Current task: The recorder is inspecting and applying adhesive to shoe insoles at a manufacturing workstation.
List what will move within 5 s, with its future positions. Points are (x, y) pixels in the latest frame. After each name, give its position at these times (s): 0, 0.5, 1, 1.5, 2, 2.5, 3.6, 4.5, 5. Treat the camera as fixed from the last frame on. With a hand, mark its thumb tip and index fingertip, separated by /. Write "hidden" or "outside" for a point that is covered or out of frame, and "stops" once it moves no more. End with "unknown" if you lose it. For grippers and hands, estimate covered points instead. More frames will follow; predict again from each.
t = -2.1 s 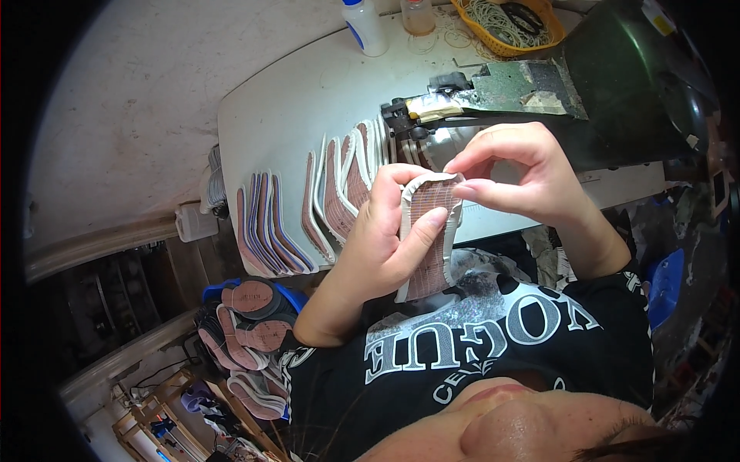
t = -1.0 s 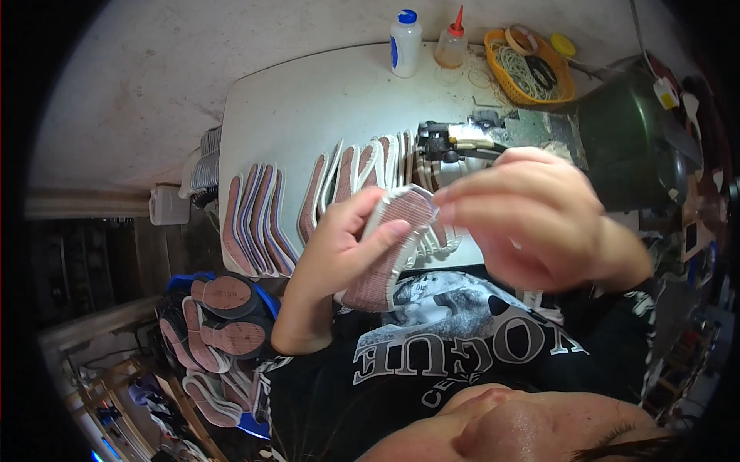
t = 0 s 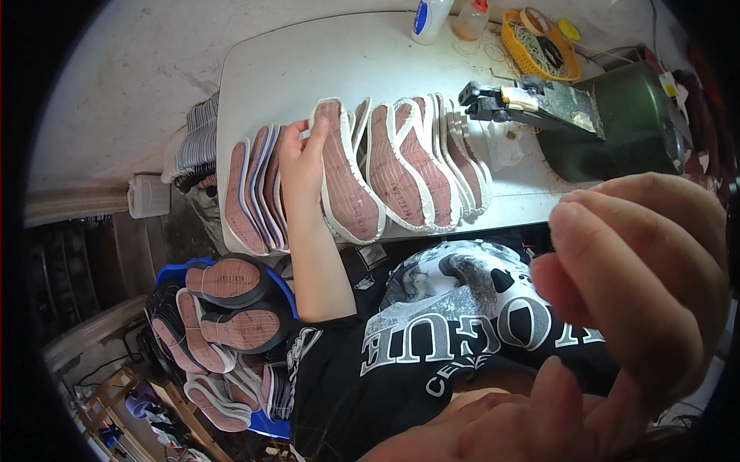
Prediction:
pink insole with folded white edging: (345, 173) (347, 168) (347, 168) (347, 168) (347, 168) (347, 168) (362, 172) stops
white glue bottle with blue cap: (430, 17) (430, 17) (430, 17) (430, 17) (430, 17) (430, 17) (427, 13) (370, 57) (370, 53)
left hand: (325, 121)/(322, 120) (329, 115)/(330, 121) (323, 120)/(324, 127) (328, 118)/(329, 124) (319, 119)/(324, 127) (324, 118)/(329, 127) (363, 144)/(359, 129) (351, 132)/(344, 119) (353, 132)/(345, 120)
right hand: (595, 300)/(597, 199) (633, 305)/(643, 210) (571, 356)/(595, 254) (541, 290)/(530, 180) (579, 279)/(568, 221) (609, 244)/(627, 245) (419, 20)/outside (393, 72)/(351, 60) (383, 66)/(352, 60)

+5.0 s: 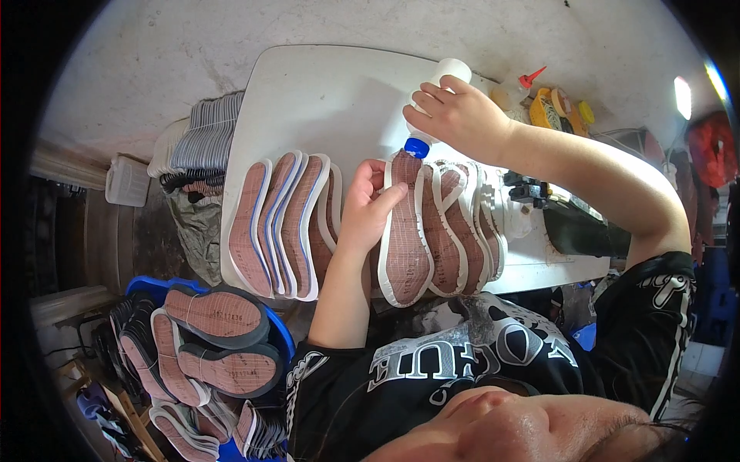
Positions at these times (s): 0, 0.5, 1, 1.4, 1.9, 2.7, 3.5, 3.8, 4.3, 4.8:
pink insole with folded white edging: (405, 231) (407, 231) (408, 232) (407, 230) (405, 230) (455, 265) (510, 279) (524, 281) (529, 285) (525, 279)
white glue bottle with blue cap: (436, 109) (439, 109) (439, 110) (434, 127) (458, 90) (481, 90) stops
left hand: (403, 187)/(395, 171) (406, 187)/(397, 172) (407, 187)/(397, 170) (407, 187)/(400, 171) (405, 189)/(397, 172) (460, 220)/(450, 197) (519, 251)/(512, 229) (532, 255)/(527, 236) (538, 262)/(533, 246) (533, 263)/(529, 245)
right hand: (443, 126)/(417, 110) (447, 128)/(421, 113) (450, 130)/(421, 113) (451, 145)/(421, 119) (460, 104)/(465, 77) (502, 242)/(515, 190) (541, 269)/(569, 224) (543, 274)/(573, 229) (551, 281)/(578, 233) (546, 287)/(577, 236)

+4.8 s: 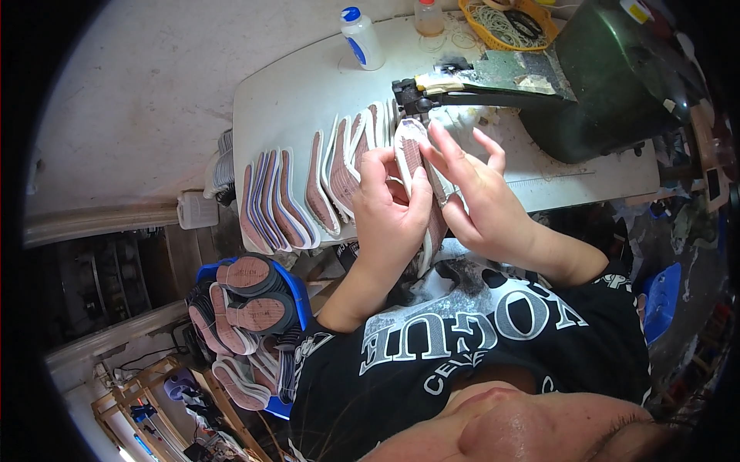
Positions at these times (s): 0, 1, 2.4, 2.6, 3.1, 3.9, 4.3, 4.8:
pink insole with folded white edging: (422, 194) (315, 96) stops
left hand: (423, 174)/(404, 155) (297, 100)/(293, 104) (394, 160)/(371, 85) (350, 171)/(347, 89) (311, 143)/(281, 109) (350, 158)/(337, 116) (409, 183)/(406, 159) (412, 187)/(410, 167)
right hand: (452, 198)/(438, 123) (467, 143)/(453, 131) (403, 202)/(371, 151) (401, 168)/(372, 104) (446, 98)/(356, 116) (443, 155)/(397, 141) (433, 171)/(418, 167) (432, 172)/(414, 172)

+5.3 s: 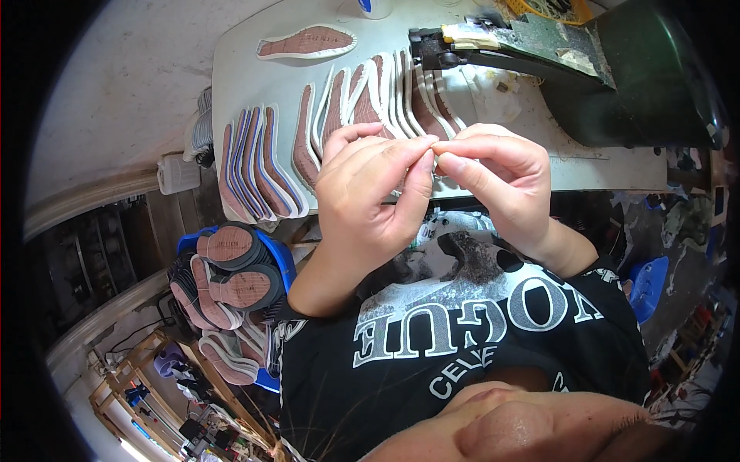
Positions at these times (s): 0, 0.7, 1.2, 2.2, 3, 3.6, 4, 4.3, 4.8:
pink insole with white and blue edging: (227, 177) (227, 177) (229, 183) (439, 76) (439, 49) (455, 48) (450, 44) (447, 38) (439, 29)
left hand: (426, 158)/(431, 140) (230, 166)/(240, 170) (230, 164)/(225, 175) (428, 55)/(424, 41) (455, 34)/(422, 4) (446, 7)/(425, 5) outside/(415, 7) (452, 4)/outside (439, 51)/(432, 24)
right hand: (452, 169)/(439, 154) (499, 136)/(496, 146) (500, 128)/(483, 126) (493, 83)/(435, 79) (451, 110)/(434, 113) (478, 111)/(453, 107) (476, 108)/(448, 108) (466, 88)/(438, 92) (471, 66)/(432, 70)

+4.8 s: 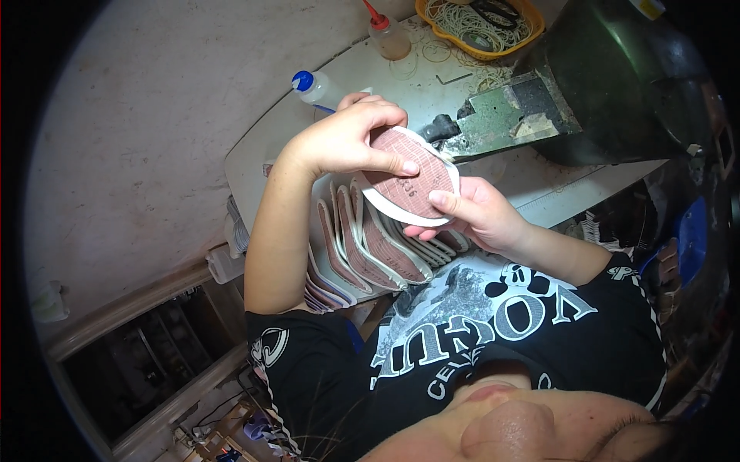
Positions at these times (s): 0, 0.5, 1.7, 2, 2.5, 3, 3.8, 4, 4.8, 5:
pink insole with white and blue edging: (399, 167) (391, 167) (380, 177) (380, 184) (384, 198) (427, 194) (419, 170) (407, 177) (408, 211) (409, 217)
left hand: (408, 177)/(395, 141) (403, 168)/(377, 145) (394, 163)/(381, 158) (397, 167)/(381, 163) (398, 165)/(390, 177) (415, 173)/(400, 215) (386, 138)/(371, 174) (378, 139)/(369, 174) (400, 205)/(405, 192) (401, 218)/(404, 202)
right hand: (435, 192)/(408, 199) (446, 178)/(409, 191) (436, 161)/(412, 183) (438, 159)/(419, 183) (428, 159)/(416, 186) (439, 217)/(429, 213) (445, 232)/(435, 234) (431, 240)/(424, 242) (451, 211)/(455, 205) (455, 200)/(459, 199)

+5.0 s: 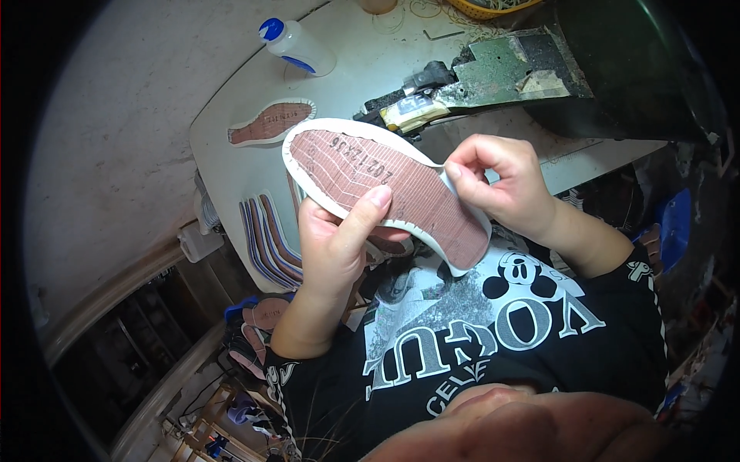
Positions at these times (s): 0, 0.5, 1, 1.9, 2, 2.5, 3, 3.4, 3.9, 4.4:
pink insole with white and blue edging: (393, 188) (402, 193) (389, 168) (405, 151) (399, 153) (411, 141) (406, 108) (400, 100) (390, 114) (388, 124)
left hand: (382, 189)/(386, 168) (393, 192)/(383, 156) (269, 118)/(300, 108) (263, 74)/(295, 75) (309, 89)/(335, 84) (372, 72)/(378, 71) (358, 44)/(360, 51) (396, 94)/(394, 48) (400, 105)/(376, 92) (394, 108)/(366, 116)
right hand: (452, 168)/(457, 167) (449, 197)/(452, 184) (458, 240)/(442, 243) (470, 233)/(446, 230) (464, 234)/(440, 230) (442, 245)/(428, 249) (449, 181)/(423, 202) (427, 135)/(403, 154) (433, 116)/(403, 135) (432, 102)/(406, 130)

